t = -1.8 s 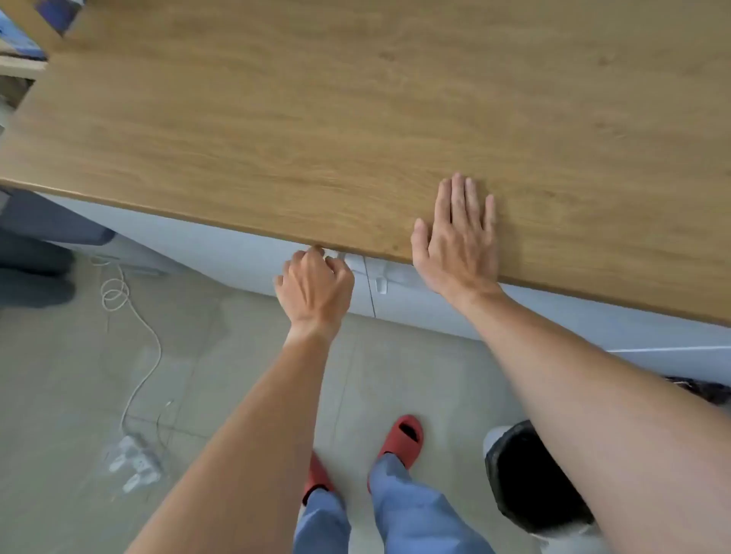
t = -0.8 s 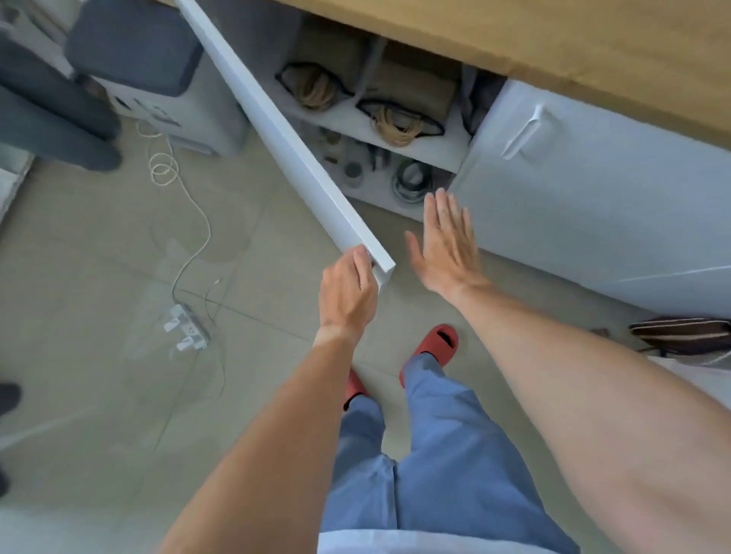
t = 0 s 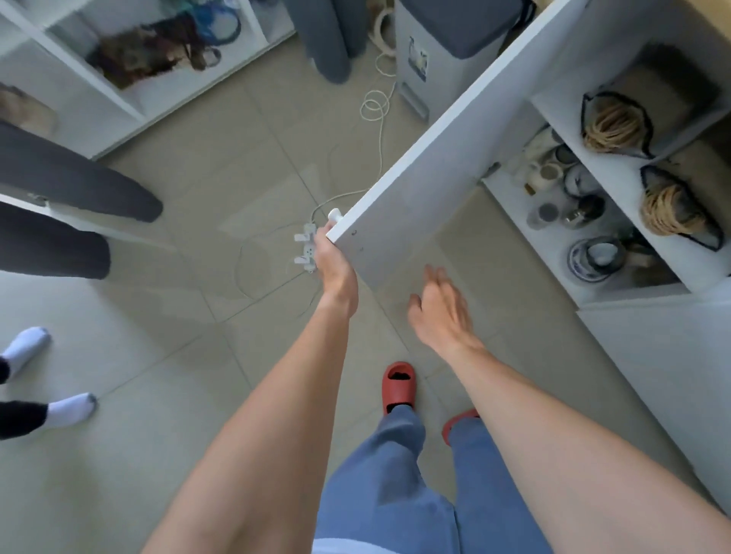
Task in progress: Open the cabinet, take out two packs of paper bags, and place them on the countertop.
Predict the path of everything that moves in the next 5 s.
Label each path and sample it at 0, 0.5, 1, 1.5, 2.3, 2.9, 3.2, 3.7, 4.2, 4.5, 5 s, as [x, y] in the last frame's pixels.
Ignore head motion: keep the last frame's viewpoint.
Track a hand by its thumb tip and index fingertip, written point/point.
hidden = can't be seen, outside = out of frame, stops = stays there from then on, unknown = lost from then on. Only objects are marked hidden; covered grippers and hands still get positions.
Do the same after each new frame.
white cabinet door: [440, 166] [418, 96] stops
small plastic pack of paper bags: [642, 100] [642, 100] [642, 100] [637, 105] [547, 174] outside outside outside outside stops
large plastic pack of paper bags: [699, 188] [699, 188] [699, 188] [699, 188] [699, 188] [699, 188] [699, 188] [699, 188] [699, 188] [699, 188] [721, 182]
left hand: [334, 226]/[354, 236] [414, 256]/[415, 272] [592, 96]/[575, 83] [609, 94]/[593, 106] [537, 147]/[529, 144] outside outside outside outside/[710, 44] [658, 148]/[649, 148] [692, 154]/[675, 151]
right hand: [419, 298]/[431, 273] [524, 276]/[535, 265] [658, 128]/[679, 132] [642, 115]/[663, 126] [570, 177]/[592, 178] outside outside outside outside [678, 218]/[697, 230] outside

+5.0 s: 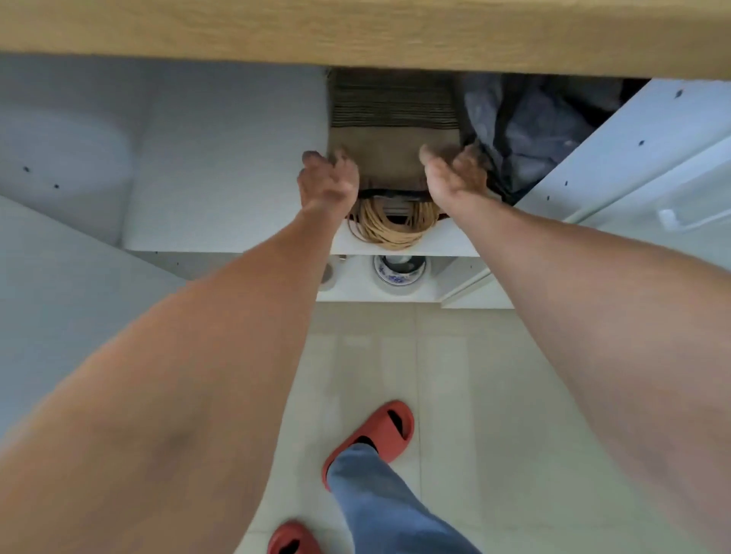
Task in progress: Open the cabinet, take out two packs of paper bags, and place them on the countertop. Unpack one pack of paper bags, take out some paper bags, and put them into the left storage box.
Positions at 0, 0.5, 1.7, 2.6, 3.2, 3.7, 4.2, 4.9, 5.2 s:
large plastic pack of paper bags: [394, 148] [363, 263] outside outside outside stops
left hand: [339, 153]/[324, 159] [296, 250]/[285, 271] unknown
right hand: [425, 144]/[469, 147] [377, 263]/[439, 264] unknown

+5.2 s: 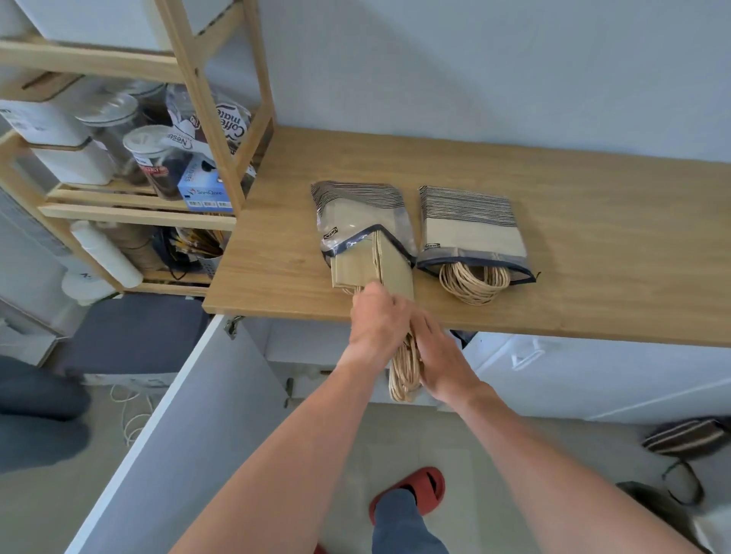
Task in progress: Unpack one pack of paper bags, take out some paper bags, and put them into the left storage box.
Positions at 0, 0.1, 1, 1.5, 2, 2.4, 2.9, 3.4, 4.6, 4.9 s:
stack of small brown paper bags: [391, 280] [394, 278] [404, 286] [407, 283] [402, 282] [403, 282] [405, 282] [409, 279] [417, 269] [419, 268]
left hand: [388, 298]/[386, 300] [388, 298]/[385, 300] [414, 293]/[416, 280] [401, 265]/[405, 269] [402, 267]/[397, 255] [410, 271]/[398, 254] [412, 271]/[406, 260] [404, 276]/[398, 261] [393, 277]/[382, 253] [403, 270]/[385, 231]
right hand: [401, 353]/[398, 308] [421, 358]/[397, 315] [392, 247]/[386, 273] [401, 245]/[389, 273] [404, 245]/[391, 274] [406, 242]/[400, 270] [412, 236]/[396, 271] [414, 237]/[391, 279] [481, 216]/[458, 244] [483, 218]/[466, 232]

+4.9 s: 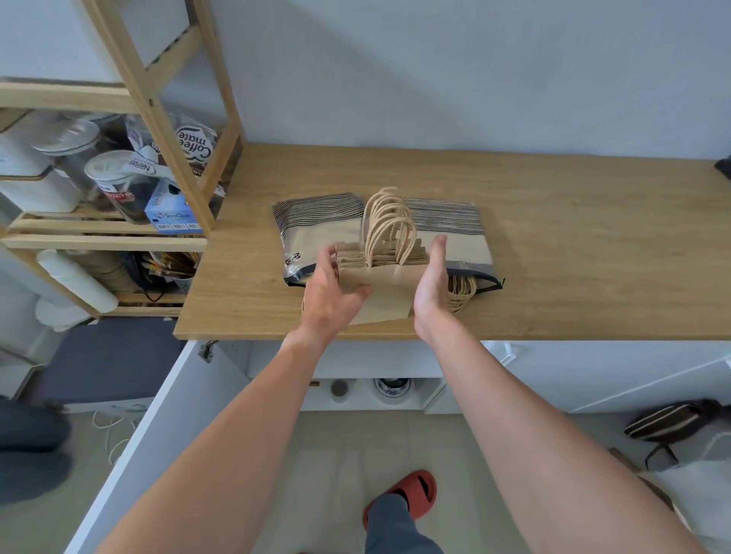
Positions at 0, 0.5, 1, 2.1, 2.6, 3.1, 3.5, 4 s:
stack of small brown paper bags: [383, 286] [374, 287] [375, 258] outside outside outside outside hidden
left hand: [367, 289]/[348, 251] [345, 278]/[349, 259] [355, 246]/[356, 224] outside outside outside outside outside
right hand: [439, 236]/[428, 247] [391, 285]/[397, 259] [395, 255]/[392, 233] outside outside outside outside outside

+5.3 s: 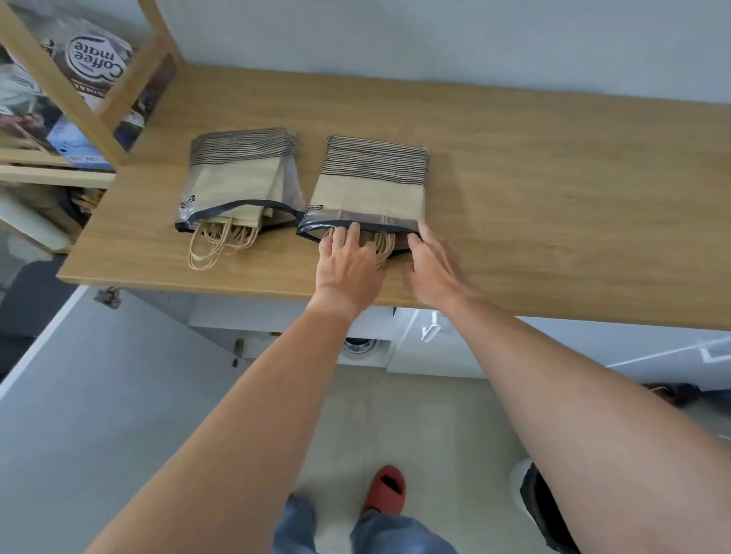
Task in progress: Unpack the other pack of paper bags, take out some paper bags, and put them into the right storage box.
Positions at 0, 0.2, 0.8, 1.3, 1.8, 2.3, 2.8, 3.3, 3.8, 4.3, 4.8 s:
large plastic pack of paper bags: [369, 192] [372, 194] [368, 202] [360, 198] [348, 208] [364, 198] [379, 201] [387, 211] stops
stack of large brown paper bags: hidden hidden [359, 242] [352, 241] [341, 249] [364, 246] [371, 259] [373, 264] [364, 292] [357, 338] [269, 300]
left hand: [378, 267]/[365, 256] [380, 261]/[366, 256] [360, 276]/[355, 283] [351, 268]/[343, 278] [371, 282]/[359, 292] [340, 227]/[316, 215] [349, 219]/[335, 213] [362, 243]/[351, 253] [354, 262]/[348, 269] [344, 309]/[346, 309] [242, 306]/[251, 291]
right hand: [413, 271]/[415, 253] [414, 270]/[417, 233] [409, 259]/[409, 238] [391, 254]/[391, 235] [387, 248]/[387, 249] [400, 250]/[397, 250] [411, 262]/[397, 251] [413, 272]/[396, 255] [398, 326]/[383, 303] [392, 393]/[378, 370] [297, 380]/[290, 336]

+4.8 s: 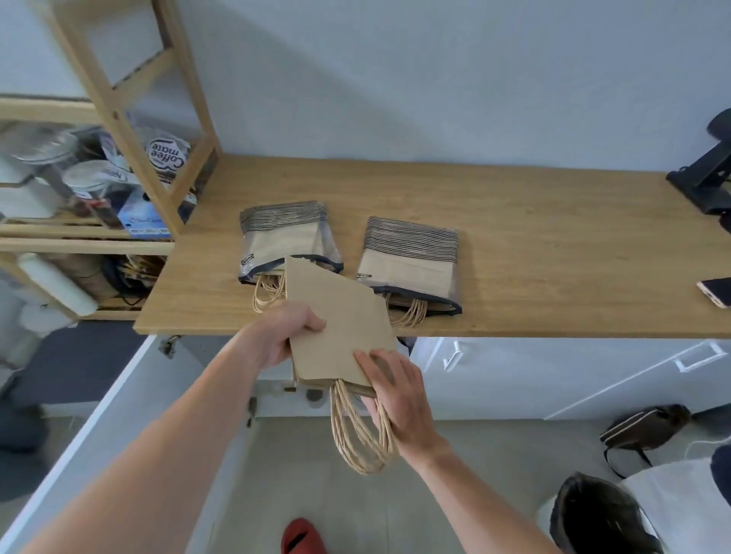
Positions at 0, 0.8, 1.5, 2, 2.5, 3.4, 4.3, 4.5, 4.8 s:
stack of large brown paper bags: [340, 326] [330, 276] [327, 285] [329, 280] [319, 279] [319, 276] [328, 273] [330, 281] [300, 266]
left hand: [321, 331]/[324, 320] [341, 260]/[334, 261] [325, 251]/[321, 259] [321, 268]/[314, 269] [298, 257]/[296, 240] [318, 261]/[310, 246] [298, 325]/[316, 309] [272, 334]/[278, 300] [271, 267]/[249, 249]
right hand: [364, 392]/[360, 352] [312, 236]/[310, 263] [314, 232]/[326, 248] [313, 224]/[324, 255] [312, 227]/[318, 261] [325, 223]/[327, 261] [335, 269]/[342, 264] [358, 273]/[353, 275] [360, 247]/[337, 256]

